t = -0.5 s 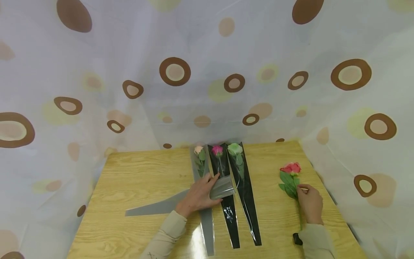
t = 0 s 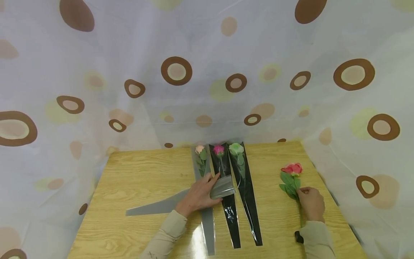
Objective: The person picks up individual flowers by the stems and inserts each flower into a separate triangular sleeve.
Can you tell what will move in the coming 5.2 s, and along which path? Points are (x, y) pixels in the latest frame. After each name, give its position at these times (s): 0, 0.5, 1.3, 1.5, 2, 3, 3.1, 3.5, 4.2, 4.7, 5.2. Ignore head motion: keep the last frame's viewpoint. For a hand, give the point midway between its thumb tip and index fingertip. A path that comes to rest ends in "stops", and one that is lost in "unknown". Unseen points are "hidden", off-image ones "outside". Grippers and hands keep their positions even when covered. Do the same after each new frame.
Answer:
red-pink rose with green stem: (294, 185) (290, 183) (288, 156) (286, 158) (286, 158) (287, 160) (287, 161) (288, 162) (289, 162) (289, 163) (283, 163)
gray triangular flower sleeve: (187, 199) (187, 200) (189, 201) (189, 202) (190, 202) (190, 204) (190, 203) (191, 202) (195, 205) stops
right hand: (300, 188) (293, 184) (286, 158) (284, 159) (283, 158) (284, 159) (285, 160) (286, 160) (286, 160) (286, 160) (280, 160)

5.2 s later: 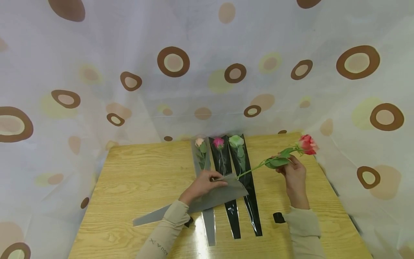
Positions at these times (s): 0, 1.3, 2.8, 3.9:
red-pink rose with green stem: (283, 156) (266, 161) (260, 164) (256, 167)
gray triangular flower sleeve: (197, 199) (205, 200) (205, 203) (201, 189)
left hand: (231, 182) (235, 177) (239, 172) (241, 164)
right hand: (281, 153) (264, 159) (259, 162) (255, 165)

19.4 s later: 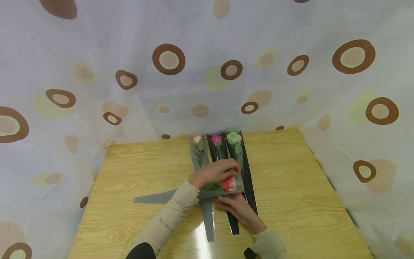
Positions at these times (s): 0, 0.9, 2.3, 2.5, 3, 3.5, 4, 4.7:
red-pink rose with green stem: (213, 187) (220, 187) (210, 163) (202, 161) (190, 155) (180, 153) (179, 155) (179, 157)
gray triangular flower sleeve: (196, 191) (201, 189) (193, 182) (186, 183) (181, 184) (179, 183) (181, 185) (181, 186)
left hand: (242, 171) (246, 170) (198, 169) (194, 168) (188, 166) (183, 164) stops
right hand: (225, 187) (226, 179) (219, 158) (212, 156) (198, 157) (193, 158) (194, 160) (195, 162)

